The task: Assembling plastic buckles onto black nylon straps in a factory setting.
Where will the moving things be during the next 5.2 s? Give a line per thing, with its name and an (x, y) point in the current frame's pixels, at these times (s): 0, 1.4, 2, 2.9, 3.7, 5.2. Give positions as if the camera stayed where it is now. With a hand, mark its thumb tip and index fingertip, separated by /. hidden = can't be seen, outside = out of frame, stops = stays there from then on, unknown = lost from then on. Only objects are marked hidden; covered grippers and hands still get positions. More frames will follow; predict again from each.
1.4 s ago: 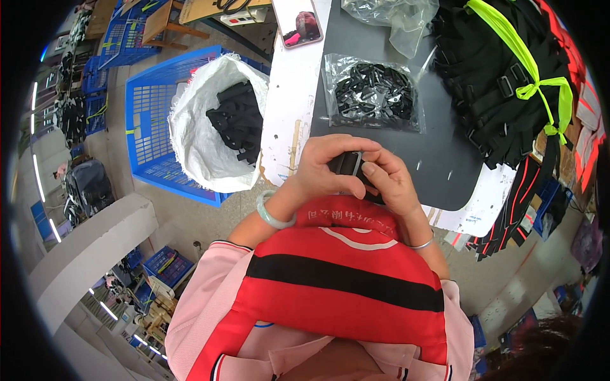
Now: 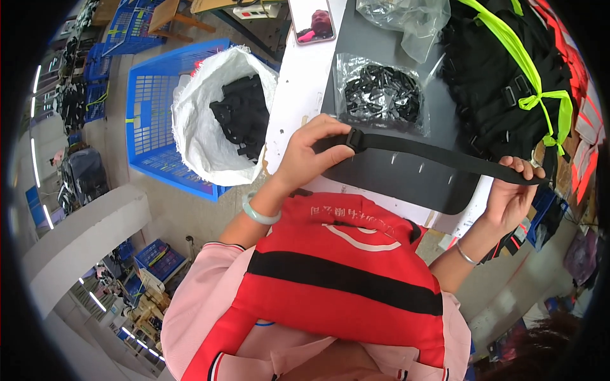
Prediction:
black nylon strap with buckle: (391, 144) (365, 171) (364, 167) (226, 113) hidden hidden
black nylon strap with buckle: hidden hidden hidden hidden (436, 154) (356, 175)
left hand: (348, 154)/(348, 135) (350, 177)/(355, 156) (350, 170)/(342, 162) (164, 120)/(167, 113) (347, 164)/(349, 158) (368, 121)/(372, 118)
right hand: (540, 181)/(542, 172) (376, 161)/(383, 175) (355, 175)/(360, 151) (504, 137)/(527, 132) (421, 144)/(403, 130) (389, 129)/(396, 129)

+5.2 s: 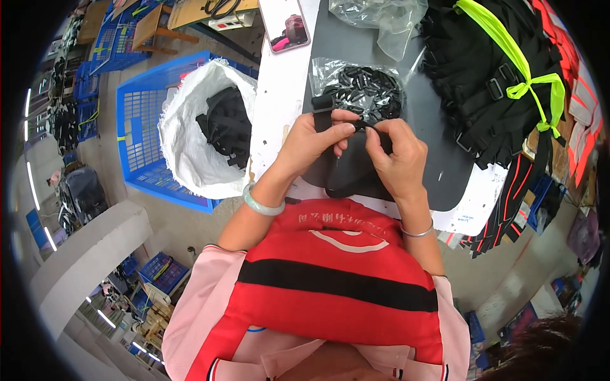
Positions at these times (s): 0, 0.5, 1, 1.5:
small black plastic buckle: (359, 125) (356, 133) (354, 140) (359, 151)
left hand: (349, 125)/(354, 120) (346, 130)/(356, 125) (346, 136)/(355, 129) (354, 149)/(358, 146)
right hand: (372, 131)/(380, 131) (366, 141)/(374, 140) (366, 151)/(368, 145) (366, 153)/(371, 148)

